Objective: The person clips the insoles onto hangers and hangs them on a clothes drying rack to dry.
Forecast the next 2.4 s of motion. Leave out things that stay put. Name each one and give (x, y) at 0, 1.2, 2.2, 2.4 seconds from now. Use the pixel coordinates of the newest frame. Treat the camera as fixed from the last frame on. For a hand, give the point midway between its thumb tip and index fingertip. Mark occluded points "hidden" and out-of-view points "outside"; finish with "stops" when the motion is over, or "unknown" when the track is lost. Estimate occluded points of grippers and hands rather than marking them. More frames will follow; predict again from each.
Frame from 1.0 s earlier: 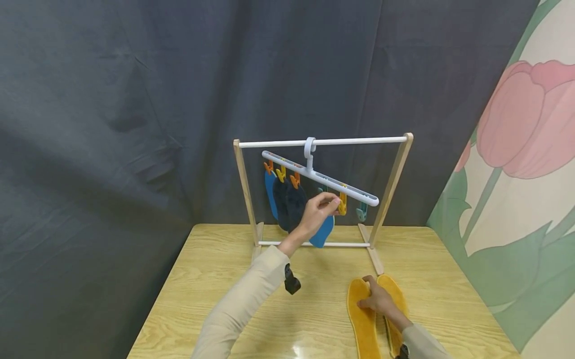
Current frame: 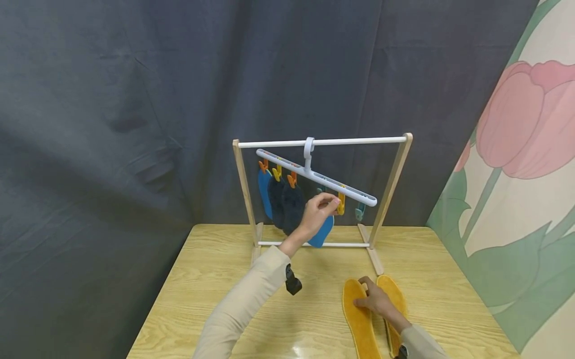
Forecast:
yellow insole: (359, 321) (358, 316) (356, 311) (354, 310)
right hand: (362, 293) (362, 290) (357, 282) (356, 281)

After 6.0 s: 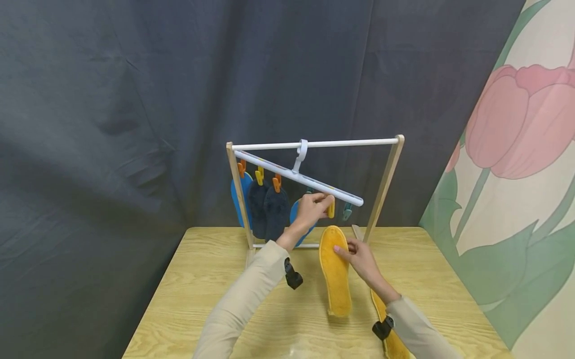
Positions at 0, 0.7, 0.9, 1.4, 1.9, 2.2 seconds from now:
yellow insole: (336, 271) (334, 264) (334, 262) (331, 259) stops
right hand: (342, 245) (340, 236) (340, 236) (340, 231) stops

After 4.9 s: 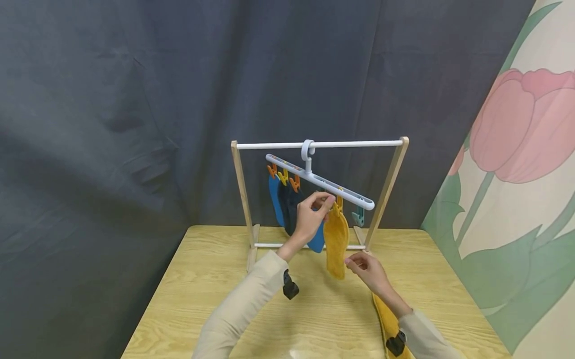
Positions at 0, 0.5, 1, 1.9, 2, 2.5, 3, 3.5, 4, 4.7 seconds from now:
left hand: (340, 199) (350, 204) (355, 208) (361, 215) stops
right hand: (353, 261) (366, 275) (375, 284) (386, 297) (386, 299) (387, 300) (388, 300) (389, 296) (391, 294) (384, 289)

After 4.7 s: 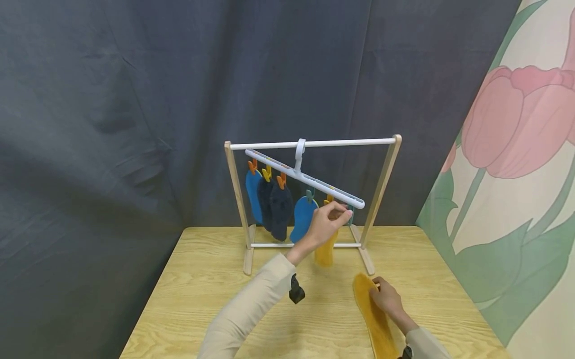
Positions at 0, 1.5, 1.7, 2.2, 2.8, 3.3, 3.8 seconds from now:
yellow insole: (374, 316) (367, 296) (366, 295) (363, 292) (359, 288) (355, 282) (350, 275)
right hand: (379, 286) (374, 267) (373, 267) (371, 265) (369, 262) (366, 259) (363, 252)

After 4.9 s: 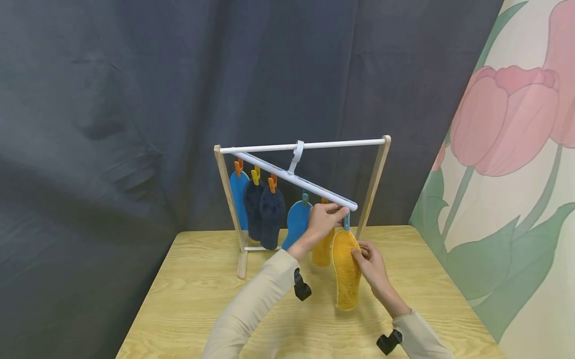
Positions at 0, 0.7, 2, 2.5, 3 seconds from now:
yellow insole: hidden (345, 268) (348, 262) (350, 258) (350, 257)

